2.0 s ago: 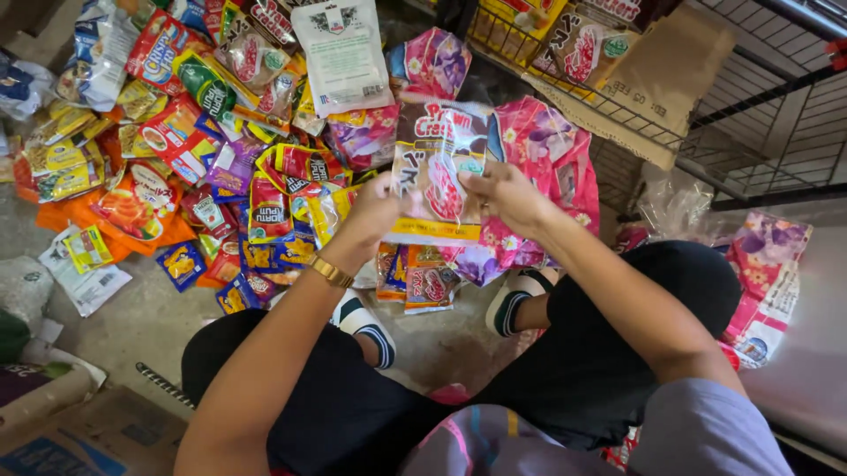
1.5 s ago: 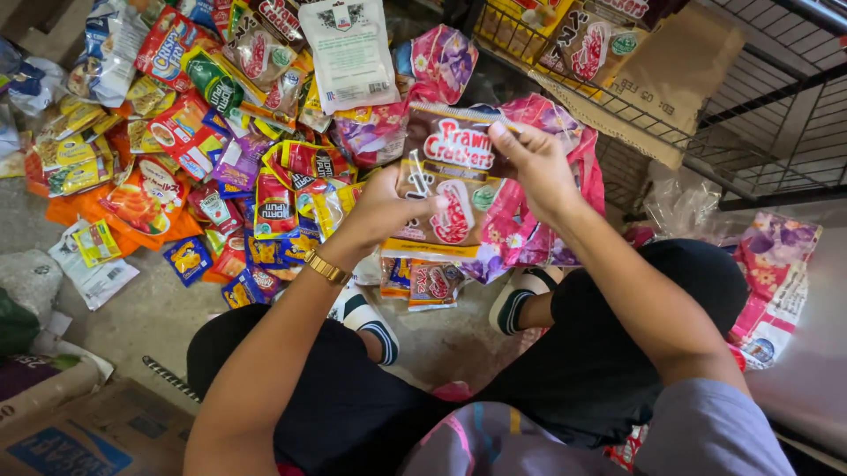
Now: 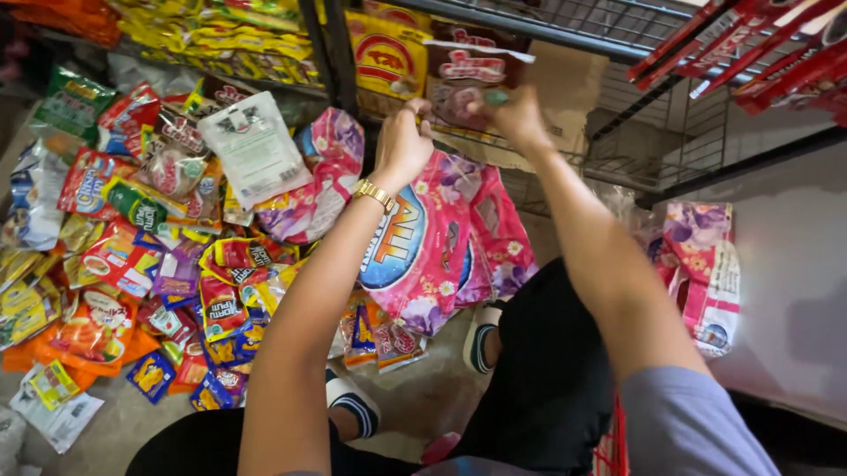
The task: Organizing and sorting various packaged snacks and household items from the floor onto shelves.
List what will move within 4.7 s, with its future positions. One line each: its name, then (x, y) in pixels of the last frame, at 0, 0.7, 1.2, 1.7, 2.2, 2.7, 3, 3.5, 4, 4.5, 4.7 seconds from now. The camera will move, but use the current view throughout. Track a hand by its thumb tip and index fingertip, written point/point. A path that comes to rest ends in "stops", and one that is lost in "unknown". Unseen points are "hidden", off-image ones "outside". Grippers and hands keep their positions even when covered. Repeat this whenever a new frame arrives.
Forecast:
brown prawn crackers bag: (470, 86) (464, 86) (462, 81) (463, 81) (460, 83) (467, 89) (475, 89) (467, 88) (462, 96) (472, 119) (472, 119)
left hand: (425, 123)/(427, 107) (444, 133)/(444, 94) (443, 135)/(466, 97) (453, 142)/(484, 101) (457, 139)/(486, 97) (454, 145)/(480, 107) (453, 134)/(472, 92) (447, 138)/(457, 102) (447, 146)/(455, 106) (429, 161)/(429, 133) (355, 216)/(347, 193)
right hand: (470, 103)/(490, 90) (468, 94)/(494, 84) (523, 40)/(501, 57) (537, 57)/(516, 52) (512, 70)/(504, 52) (519, 94)/(512, 79) (482, 133)/(499, 128) (473, 124)/(493, 122) (485, 101)/(497, 101) (506, 92)/(526, 98) (519, 128)/(543, 111)

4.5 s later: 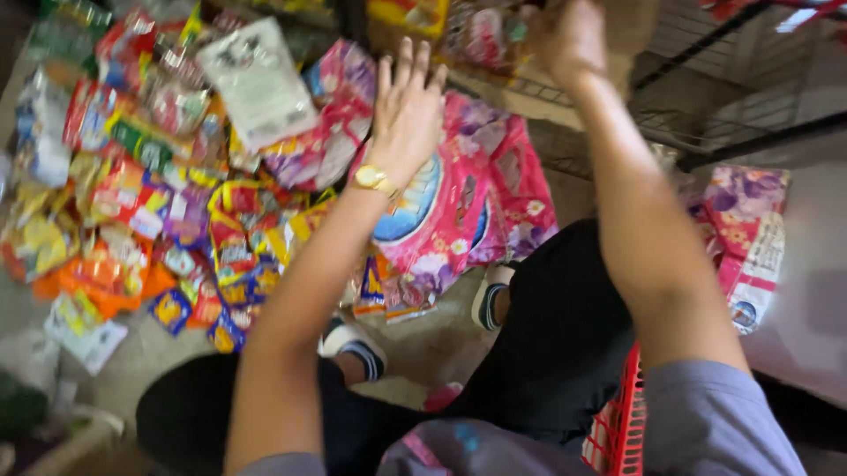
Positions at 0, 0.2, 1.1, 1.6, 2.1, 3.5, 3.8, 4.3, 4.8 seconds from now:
orange prawn crackers bag: (368, 291) (368, 291) (368, 291) (368, 291) (332, 307) (265, 340) (293, 341) (308, 333) (331, 241)
orange prawn crackers bag: (408, 296) (408, 296) (408, 296) (408, 296) (342, 324) (258, 198) stops
left hand: (433, 100)/(433, 66) (347, 164)/(337, 137) unknown
right hand: (528, 13)/(551, 22) (540, 61)/(571, 39) outside (388, 325)/(384, 282) (357, 341)/(359, 289) (302, 355)/(310, 300) (343, 319)/(354, 305) (341, 314)/(338, 295) (364, 271)/(369, 253)

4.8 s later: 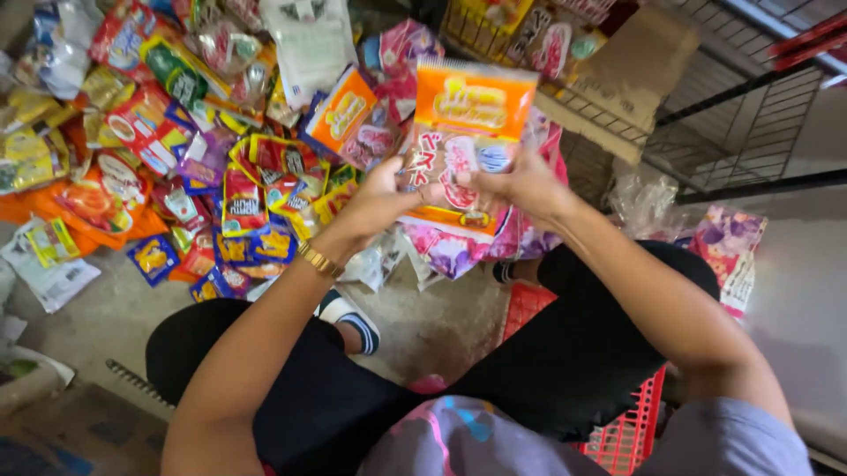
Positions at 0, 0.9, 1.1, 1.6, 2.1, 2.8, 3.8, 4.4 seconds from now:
orange prawn crackers bag: (463, 145) outside outside outside outside outside outside outside
left hand: (438, 187)/(436, 161) outside outside (466, 6)/outside (448, 10)/outside (452, 18)/(451, 33) (459, 36)/(467, 38) (463, 48)/(470, 43)
right hand: (465, 189)/(466, 178) outside outside outside outside outside outside (493, 1)/outside

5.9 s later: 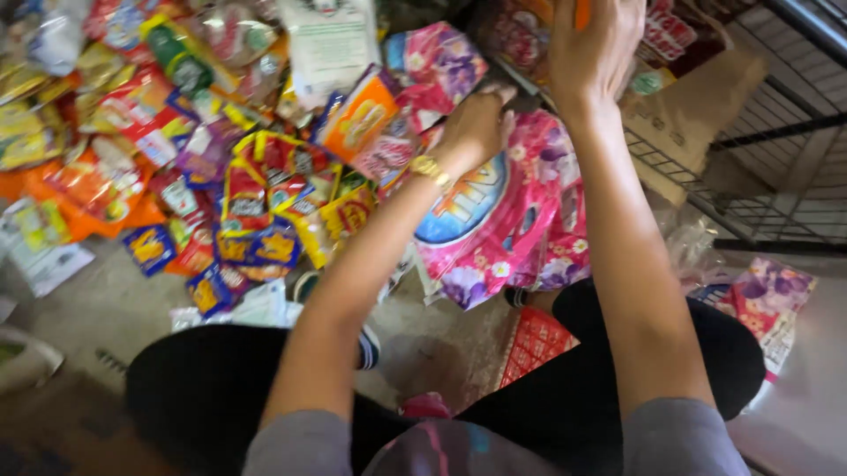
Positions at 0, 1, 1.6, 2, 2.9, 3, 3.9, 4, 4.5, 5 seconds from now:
orange prawn crackers bag: (373, 130) (358, 141) (565, 248) (827, 155) hidden hidden hidden hidden hidden hidden
yellow cracker bag: (335, 222) (335, 222) (335, 222) (335, 222) (335, 222) (335, 222) (292, 223) (288, 230) (385, 187) (440, 200)
left hand: (506, 109)/(508, 79) (315, 182)/(286, 194) (527, 272)/(526, 256) (713, 185)/(728, 142) (710, 162)/(709, 154) (728, 185)/(734, 160) (330, 222)/(323, 206) (329, 208)/(322, 199) (273, 165)/(252, 112) (414, 265)/(389, 187)
right hand: outside (393, 151)/(410, 159) (578, 277)/(569, 276) (805, 199)/(821, 171) (823, 172)/(843, 166) (815, 164)/(840, 154) (307, 191)/(307, 180) (315, 184)/(318, 183) (415, 199)/(416, 183) (477, 232)/(471, 220)

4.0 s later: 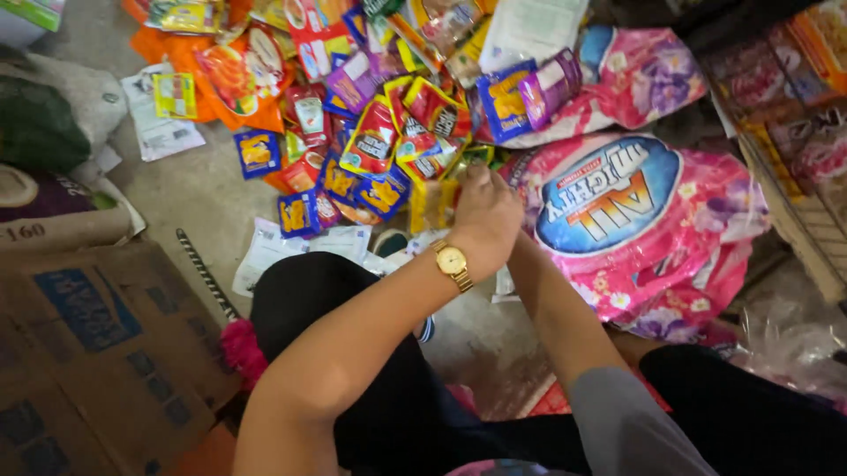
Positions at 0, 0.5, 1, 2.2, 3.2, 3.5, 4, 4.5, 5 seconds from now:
yellow cracker bag: (434, 201) (557, 198) (659, 236) (655, 256) (654, 262) (649, 274) (649, 283) (628, 274) (644, 282)
left hand: (497, 199)/(492, 188) (535, 151)/(551, 98) (624, 291)/(616, 208) (624, 310)/(617, 287) (613, 304)/(617, 275) (631, 308)/(626, 284) (630, 308)/(630, 289) (619, 292)/(620, 285) (634, 307)/(635, 285)
right hand: (478, 169)/(477, 169) (582, 221)/(588, 207) (680, 281)/(669, 267) (657, 316)/(656, 276) (661, 309)/(652, 277) (662, 309)/(655, 289) (661, 318)/(656, 294) (660, 306)/(639, 292) (668, 318)/(655, 293)

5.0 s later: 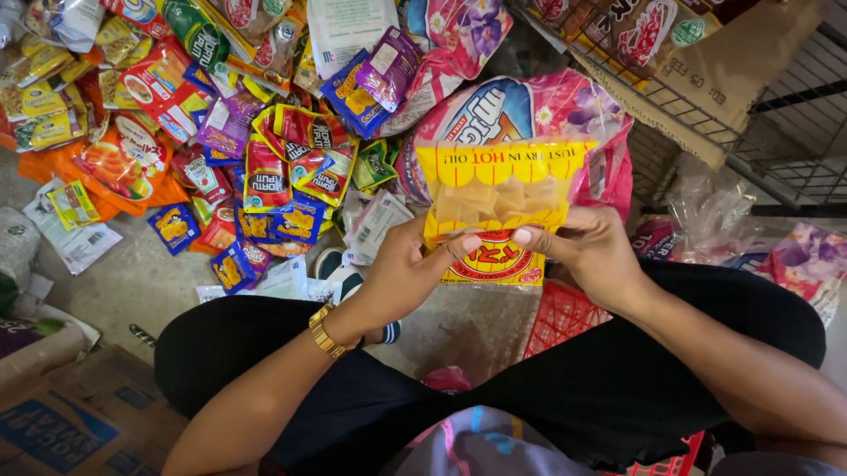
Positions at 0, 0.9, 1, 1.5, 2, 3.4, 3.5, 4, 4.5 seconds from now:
yellow cracker bag: (495, 212) (497, 221) (499, 222) (491, 232) (492, 223) (495, 249) (496, 249) (495, 255) (493, 257)
left hand: (474, 241)/(480, 218) (476, 251)/(484, 229) (476, 251)/(484, 229) (470, 234)/(480, 217) (469, 237)/(478, 221) (475, 265)/(487, 246) stops
right hand: (522, 237)/(510, 217) (527, 245)/(515, 232) (527, 244)/(516, 234) (523, 237)/(512, 233) (526, 236)/(510, 232) (507, 262)/(491, 240) stops

